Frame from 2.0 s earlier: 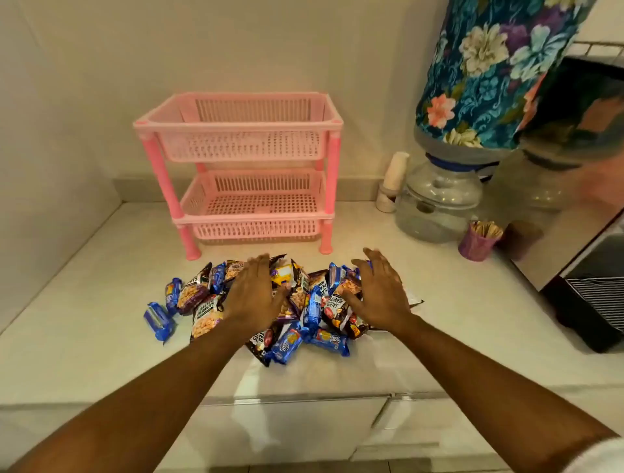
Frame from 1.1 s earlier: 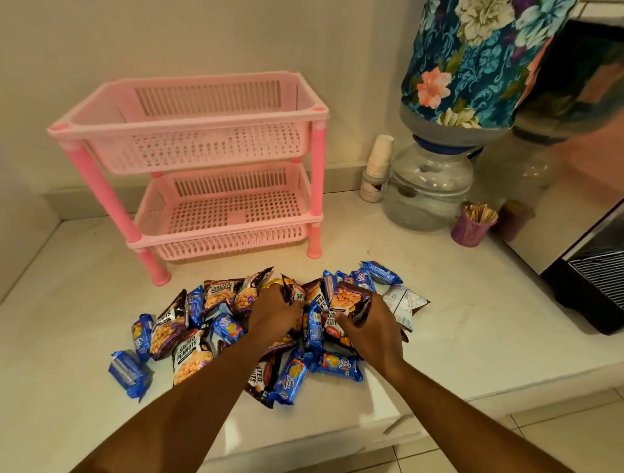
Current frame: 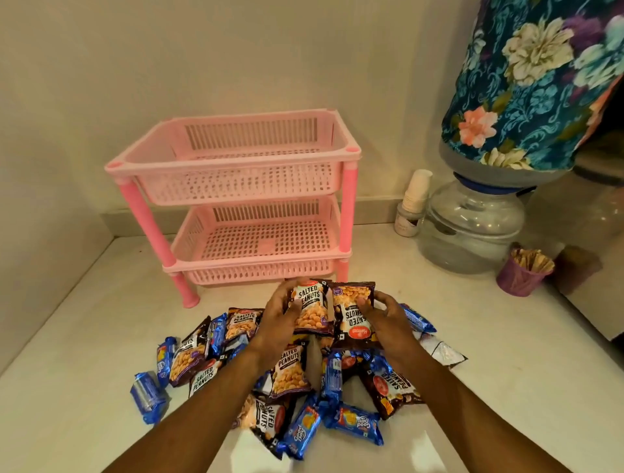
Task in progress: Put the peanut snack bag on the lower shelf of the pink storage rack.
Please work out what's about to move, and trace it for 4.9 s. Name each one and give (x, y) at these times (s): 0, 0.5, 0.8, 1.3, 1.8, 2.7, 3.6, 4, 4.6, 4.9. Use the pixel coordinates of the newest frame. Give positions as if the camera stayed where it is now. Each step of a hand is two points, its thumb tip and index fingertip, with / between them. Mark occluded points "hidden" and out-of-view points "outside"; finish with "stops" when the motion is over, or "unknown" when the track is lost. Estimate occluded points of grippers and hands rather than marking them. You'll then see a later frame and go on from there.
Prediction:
salted peanuts bag: (310, 306) (276, 303) (228, 261) (212, 232) (218, 259) (220, 256) (210, 254) stops
salted peanuts bag: (354, 315) (317, 308) (280, 268) (255, 229) (249, 253) (247, 257) (244, 251) stops
salted peanuts bag: (271, 324) (271, 324) (271, 324) (271, 324) (271, 324) (271, 324) (271, 324) (282, 312) (277, 310) (286, 299)
yellow snack pack: (296, 325) (296, 325) (296, 325) (296, 325) (296, 325) (296, 325) (296, 325) (294, 329) (306, 312) (310, 291)
left hand: (302, 300)/(309, 279) (288, 303)/(278, 274) (228, 259)/(226, 235) (211, 231)/(212, 215) (207, 252)/(212, 234) (211, 255)/(222, 242) (252, 290)/(257, 287) (281, 321)/(269, 317) (268, 311)/(273, 314) (282, 289)/(290, 296)
right hand: (356, 299)/(362, 293) (307, 300)/(317, 287) (272, 254)/(278, 259) (250, 224)/(259, 227) (250, 250)/(259, 246) (240, 264)/(238, 246) (275, 276)/(277, 270) (302, 341)/(292, 317) (301, 324)/(306, 301) (308, 288)/(308, 287)

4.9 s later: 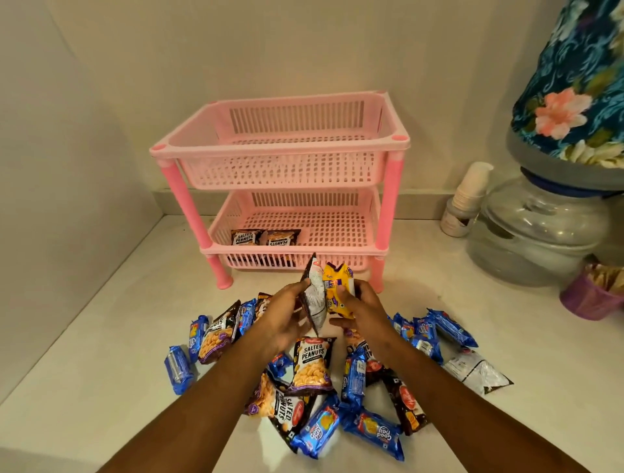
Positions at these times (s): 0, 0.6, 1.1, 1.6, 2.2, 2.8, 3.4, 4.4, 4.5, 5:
salted peanuts bag: (314, 294) (304, 250) (307, 221) (314, 237) (314, 242) (308, 239) stops
yellow snack pack: (339, 289) (336, 253) (341, 218) (335, 241) stops
salted peanuts bag: (358, 344) (358, 344) (358, 344) (358, 344) (358, 344) (358, 344) (358, 344) (340, 294) (333, 289) (296, 254)
blue biscuit pack: (383, 332) (383, 332) (383, 332) (383, 332) (383, 332) (383, 332) (386, 323) (367, 302) (357, 295) (331, 262)
left hand: (310, 283)/(319, 291) (307, 251)/(305, 229) (308, 226)/(307, 201) (309, 245)/(318, 218) (309, 249)/(322, 231) (319, 238)/(323, 230) (355, 322)/(353, 305) (348, 280)/(349, 278) (339, 275)/(342, 273) (311, 251)/(304, 249)
right hand: (337, 286)/(337, 283) (337, 251)/(331, 245) (335, 207)/(345, 205) (322, 240)/(341, 228) (331, 245)/(338, 229) (336, 238)/(340, 227) (376, 319)/(392, 316) (354, 298)/(376, 281) (348, 291)/(368, 276) (326, 260)/(342, 248)

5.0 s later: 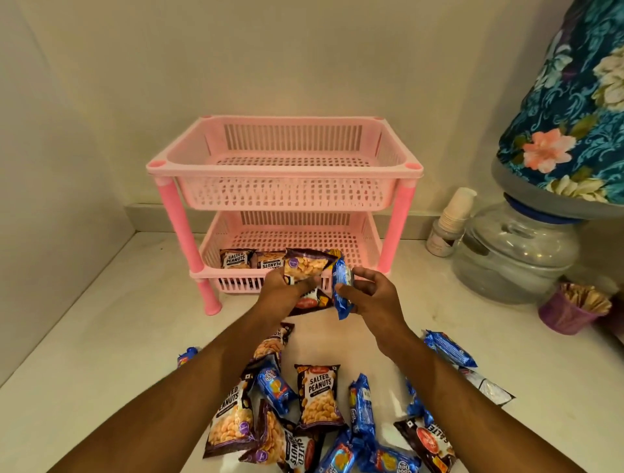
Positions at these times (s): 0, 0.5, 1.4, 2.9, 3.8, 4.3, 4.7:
salted peanuts bag: (306, 280) (313, 233) (318, 238) (332, 235) (342, 236) stops
blue biscuit pack: (342, 288) (342, 228) (359, 259) stops
salted peanuts bag: (319, 395) (319, 395) (319, 395) (319, 395) (319, 395) (330, 385) (329, 382)
blue biscuit pack: (401, 355) (401, 355) (401, 355) (401, 355) (401, 355) (394, 353) (381, 344)
left hand: (322, 276)/(313, 275) (308, 221)/(306, 213) (317, 226)/(315, 230) (300, 238)/(301, 236) (336, 357)/(332, 344) (341, 392)/(324, 364) (326, 378)/(325, 357)
right hand: (337, 286)/(351, 273) (337, 238)/(343, 223) (321, 223)/(327, 221) (340, 239)/(336, 223) (387, 349)/(392, 330) (389, 370)/(396, 343) (376, 362)/(384, 331)

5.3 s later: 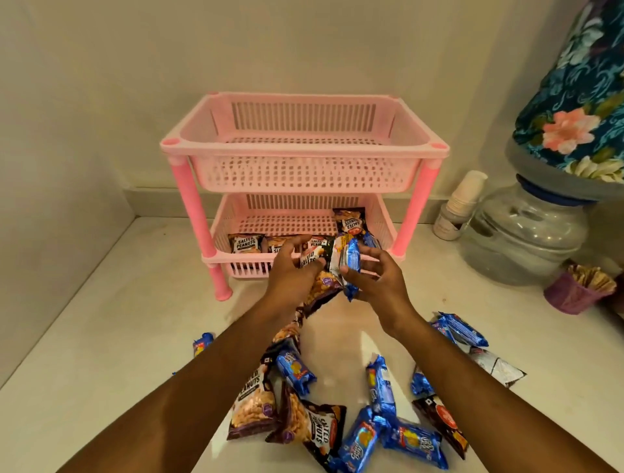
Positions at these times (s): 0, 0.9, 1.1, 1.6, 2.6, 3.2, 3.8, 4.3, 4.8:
salted peanuts bag: (320, 270) (302, 218) (307, 219) (310, 224) (304, 218) stops
blue biscuit pack: (350, 266) (322, 214) (317, 215) (321, 222) (327, 220) stops
blue biscuit pack: (380, 387) (380, 387) (380, 387) (380, 387) (380, 387) (380, 387) (385, 379) (388, 375) (391, 402)
salted peanuts bag: (444, 422) (444, 422) (444, 422) (444, 422) (444, 422) (444, 422) (438, 411) (436, 403) (454, 385)
left hand: (322, 257)/(311, 234) (308, 218)/(301, 219) (313, 221)/(306, 215) (308, 234)/(315, 208) (299, 230)/(309, 222) (350, 301)/(359, 297) (403, 386)/(378, 353) (399, 388)/(381, 349) (387, 359)/(407, 363)
right hand: (342, 267)/(356, 249) (316, 221)/(329, 199) (315, 219)/(325, 204) (328, 237)/(326, 215) (326, 229)/(331, 216) (379, 288)/(380, 276) (442, 402)/(454, 378) (441, 411)/(451, 380) (458, 391)/(458, 370)

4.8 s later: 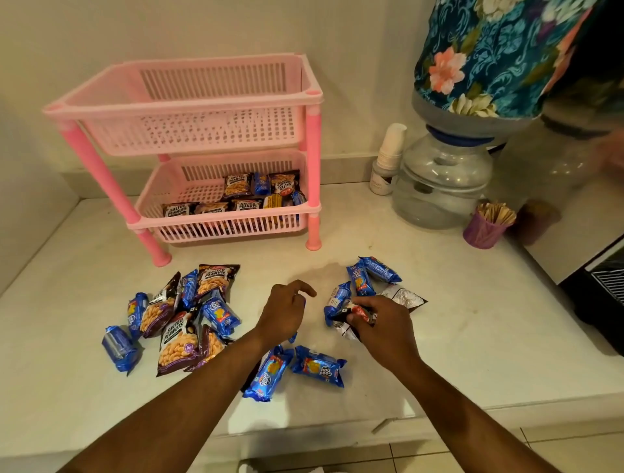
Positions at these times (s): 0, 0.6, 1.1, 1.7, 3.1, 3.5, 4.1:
blue biscuit pack: (293, 330) (288, 302) (258, 291) (206, 249) (193, 186) hidden hidden
salted peanuts bag: (355, 312) (314, 284) (279, 267) (239, 233) (207, 192) (207, 190) (206, 187)
left hand: (293, 295)/(312, 297) (298, 256)/(308, 282) (271, 260)/(271, 262) (215, 222)/(221, 219) (188, 181)/(184, 174) unknown
right hand: (350, 314)/(354, 297) (318, 294)/(311, 272) (283, 257)/(295, 244) (235, 224)/(237, 232) (208, 186)/(213, 169) unknown

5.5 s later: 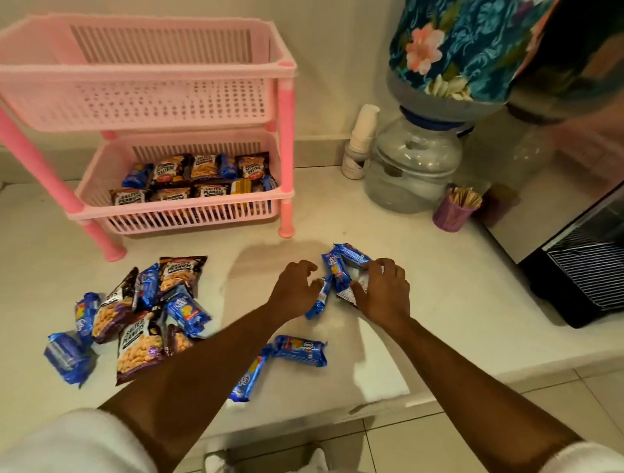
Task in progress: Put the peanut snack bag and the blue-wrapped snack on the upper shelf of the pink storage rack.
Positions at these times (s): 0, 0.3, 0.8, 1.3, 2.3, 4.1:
blue biscuit pack: (336, 270) (339, 270) (341, 270) (330, 256) (228, 147) (202, 96)
salted peanuts bag with silver back: (353, 291) (367, 296) (381, 296) (394, 286) (228, 139) (212, 48)
left hand: (321, 281)/(314, 269) (343, 266)/(321, 262) (352, 273)/(327, 266) (338, 262)/(316, 245) (260, 138)/(251, 137) (204, 81)/(197, 91)
right hand: (354, 285)/(366, 268) (361, 298)/(373, 276) (370, 306)/(381, 270) (380, 294)/(393, 266) (262, 127)/(251, 126) (242, 92)/(221, 83)

